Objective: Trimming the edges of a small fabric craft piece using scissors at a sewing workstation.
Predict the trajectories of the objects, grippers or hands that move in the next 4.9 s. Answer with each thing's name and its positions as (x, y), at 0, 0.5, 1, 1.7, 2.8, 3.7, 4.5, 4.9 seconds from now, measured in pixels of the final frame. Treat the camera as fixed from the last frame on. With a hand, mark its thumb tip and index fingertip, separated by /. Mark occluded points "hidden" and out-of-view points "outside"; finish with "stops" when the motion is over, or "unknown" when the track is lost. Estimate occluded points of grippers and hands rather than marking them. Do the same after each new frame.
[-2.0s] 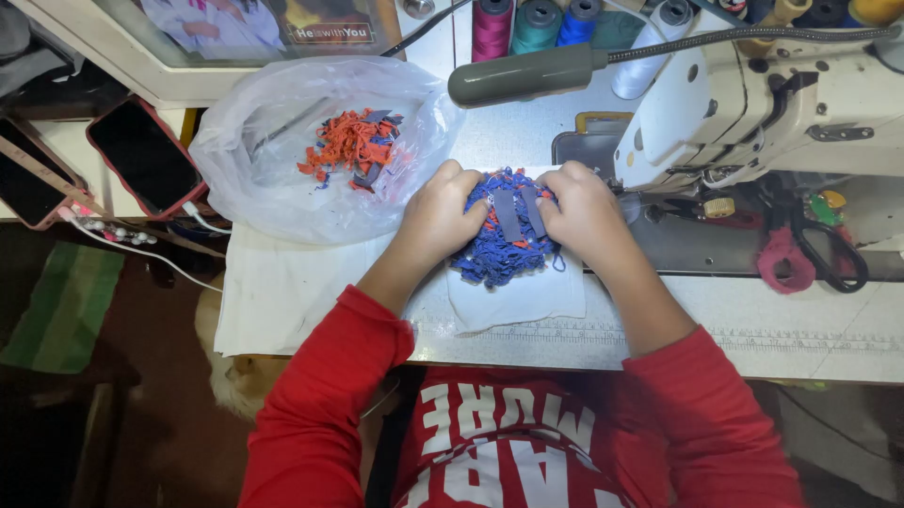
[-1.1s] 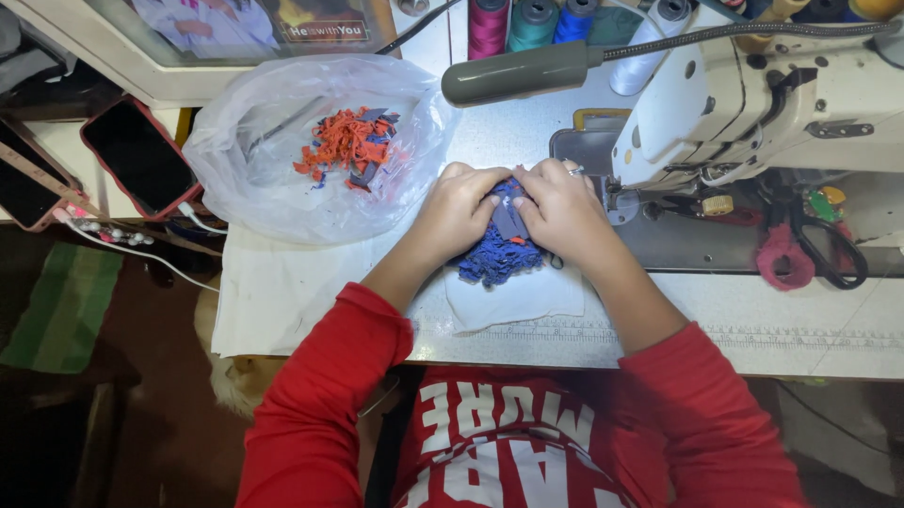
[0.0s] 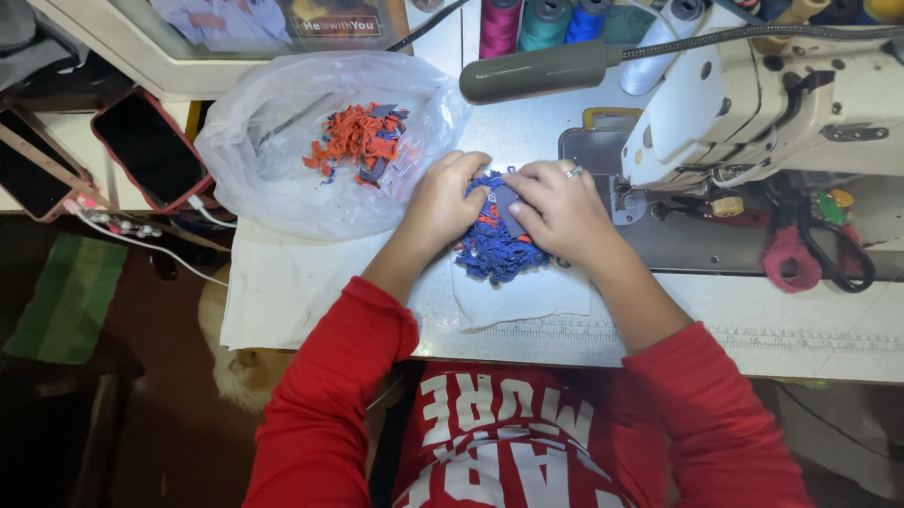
pile of blue fabric shreds: (500, 231) (507, 234) (503, 255) (496, 265) (514, 229) (511, 211) (522, 224) (529, 226)
bunch of orange fabric shreds: (350, 134) (350, 134) (342, 134) (334, 102) (523, 281) stops
left hand: (483, 191)/(490, 162) (511, 190)/(517, 168) (521, 203)/(521, 184) (520, 204)/(522, 179) (514, 215)/(526, 181) (514, 290)/(513, 261) (531, 292)/(537, 210) (544, 274)/(547, 193)
right hand: (513, 206)/(508, 182) (527, 195)/(519, 167) (362, 152)/(349, 122) (325, 120)/(309, 108) (527, 305)/(510, 241) (563, 284)/(553, 253) (552, 288)/(555, 281) (587, 234)/(568, 205)

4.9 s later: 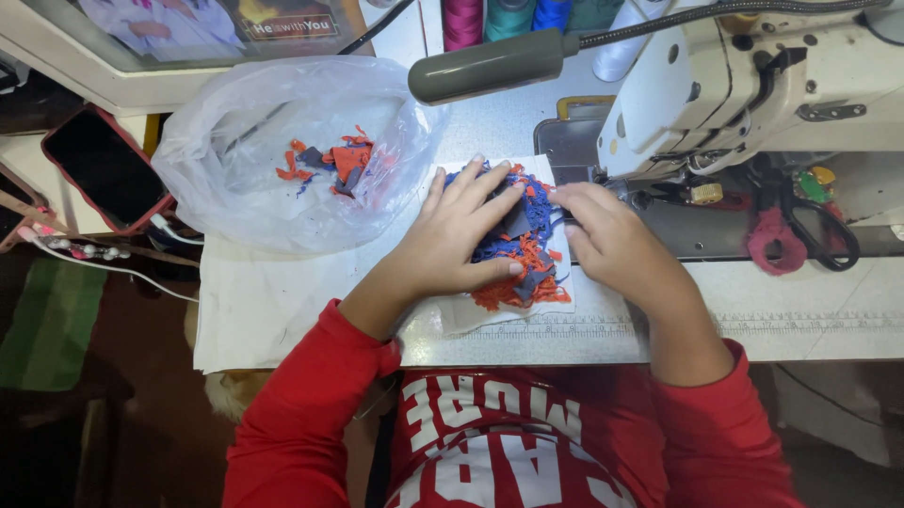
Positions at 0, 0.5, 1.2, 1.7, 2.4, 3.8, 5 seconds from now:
pile of blue fabric shreds: (508, 223) (504, 221) (485, 224) stops
orange fabric strip: (350, 159) (350, 159) (350, 159) (350, 159) (350, 156) (320, 107) (355, 137)
left hand: (526, 272)/(524, 188) (531, 273)/(530, 209) (469, 193)/(471, 161) (431, 165)/(443, 145) (329, 136)/(336, 138) (248, 119)/(254, 102) (234, 118)/(240, 102)
right hand: (568, 227)/(548, 199) (545, 213)/(524, 176) (512, 226)/(508, 179) (518, 221)/(511, 176) (401, 174)/(363, 140) (338, 99)/(294, 76) (346, 141)/(334, 131)

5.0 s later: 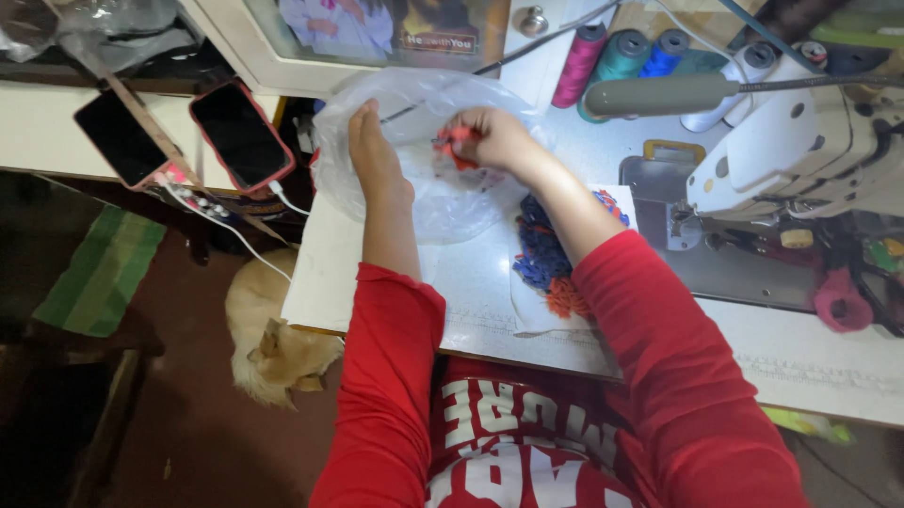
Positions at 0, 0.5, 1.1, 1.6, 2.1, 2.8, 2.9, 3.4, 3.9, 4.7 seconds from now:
orange fabric strip: (458, 144) (605, 245) (612, 256) (624, 252) (638, 239) (610, 247) (623, 240) (672, 218) (680, 219) (634, 216)
left hand: (368, 109)/(371, 97) (452, 118)/(451, 117) (607, 260)/(613, 223) (609, 252)/(619, 231) (588, 246)/(617, 241) (597, 186)/(599, 194) (631, 239)/(616, 194) (596, 238)/(620, 235) (581, 211)/(592, 195) (561, 200)/(568, 193)
right hand: (453, 146)/(443, 136) (604, 249)/(574, 235) (615, 272)/(606, 220) (629, 237)/(623, 215) (670, 212)/(675, 199) (614, 229)/(610, 204) (636, 218)/(639, 194) (724, 227)/(746, 205) (797, 230)/(791, 210) (711, 222)/(708, 198)

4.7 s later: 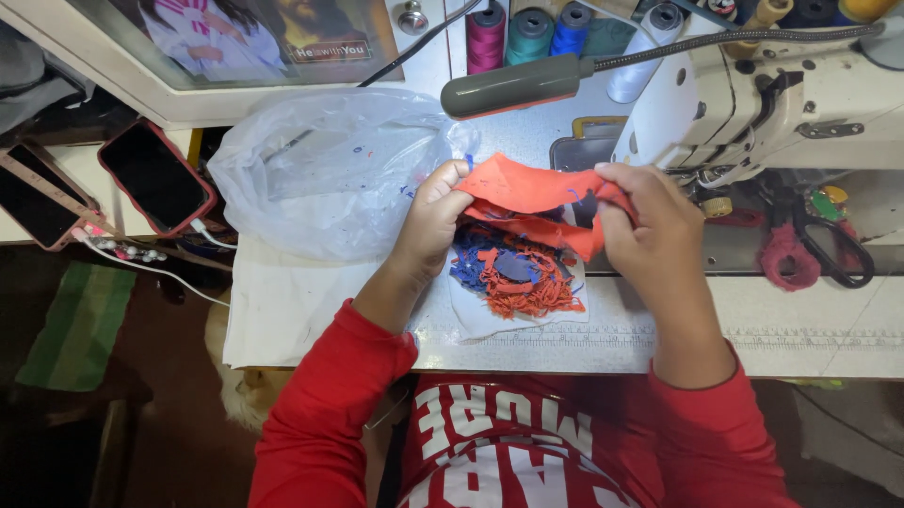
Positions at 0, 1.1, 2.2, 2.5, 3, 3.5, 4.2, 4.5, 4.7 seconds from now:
orange fabric strip: (541, 198) (543, 206) (526, 207) (522, 217) (535, 194) (543, 170) (535, 189) (517, 208) (508, 208)
left hand: (478, 190)/(484, 182) (464, 237)/(494, 214) (499, 198)/(503, 193) (505, 205)/(507, 188) (528, 243)/(536, 212) (522, 241)/(522, 207) (509, 232)/(508, 213) (400, 152)/(412, 137) (345, 149)/(354, 133)
right hand: (611, 193)/(599, 170) (600, 232)/(601, 169) (547, 222)/(544, 179) (537, 228)/(537, 177) (555, 165)/(552, 166) (560, 120)/(558, 119) (585, 124)/(578, 124) (563, 141)/(558, 141) (542, 142)/(536, 144)

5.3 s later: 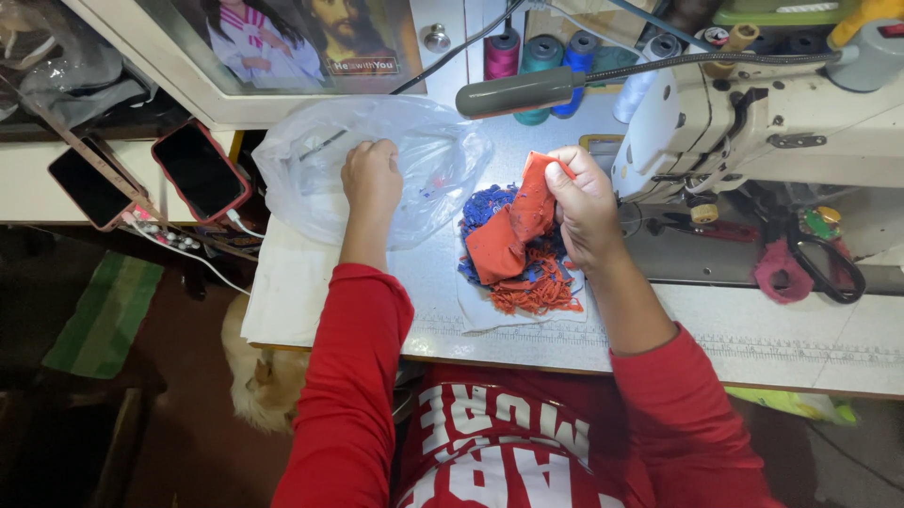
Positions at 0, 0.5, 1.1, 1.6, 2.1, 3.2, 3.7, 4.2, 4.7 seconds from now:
orange fabric strip: (518, 223) (533, 211) (533, 211) (507, 222) (512, 209) (517, 234) (525, 242) stops
large scissors with pink-wrapped handle: (780, 227) (780, 227) (780, 227) (780, 227) (780, 227) (780, 227) (780, 227) (796, 231) (791, 242)
left hand: (387, 160)/(395, 158) (486, 210)/(499, 209) (503, 200)/(528, 218) (502, 205)/(511, 192) (501, 203)/(513, 204) (495, 198)/(502, 215) (515, 217)/(524, 220) (505, 228)/(507, 208) (500, 233)/(503, 217)
right hand: (547, 162)/(541, 162) (598, 170)/(589, 164) (590, 163)/(582, 163) (547, 178)/(556, 153) (543, 185)/(538, 185) (535, 205)/(532, 209) (541, 211)/(537, 199) (804, 286)/(813, 272) (778, 285)/(814, 264)

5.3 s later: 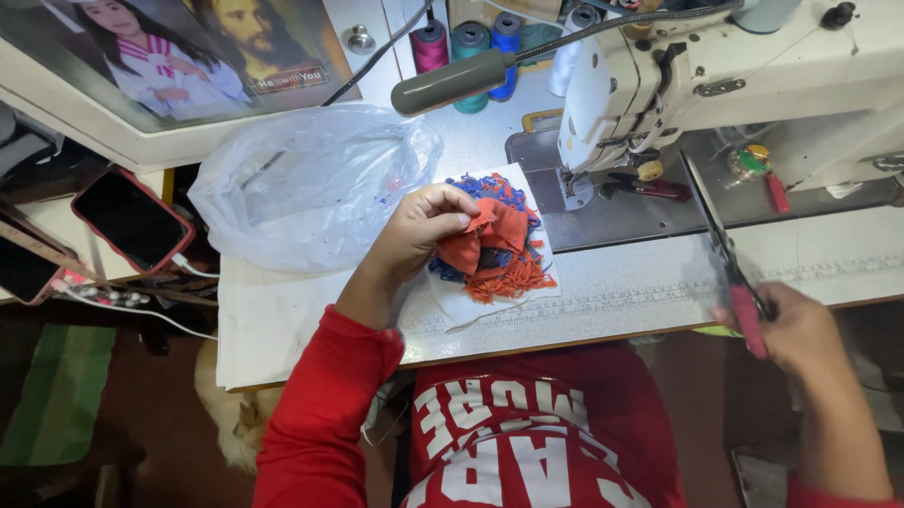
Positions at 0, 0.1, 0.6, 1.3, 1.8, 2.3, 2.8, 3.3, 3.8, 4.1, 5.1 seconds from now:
orange fabric strip: (483, 234) (485, 235) (492, 238) (497, 242) (496, 241) (480, 247) (486, 243) (488, 252) stops
large scissors with pink-wrapped handle: (726, 254) (737, 271) (606, 358) (551, 319) (534, 309) (561, 322) (571, 345) (548, 319) (534, 304) (536, 310) (537, 312)
left hand: (468, 220)/(473, 212) (470, 224)/(477, 209) (484, 248)/(492, 220) (490, 271)/(497, 240) (483, 269)/(494, 234) (478, 232)/(482, 222) (487, 244)/(498, 219) (489, 270)/(500, 238) stops
right hand: (709, 314)/(733, 311) (722, 336)/(745, 342) (635, 438)/(635, 416) (579, 398)/(591, 372) (555, 385)/(583, 370) (577, 401)/(606, 387) (589, 419)/(609, 402) (569, 401)/(575, 376) (560, 389)/(576, 364) (561, 386)/(581, 366) (553, 386)/(586, 373)

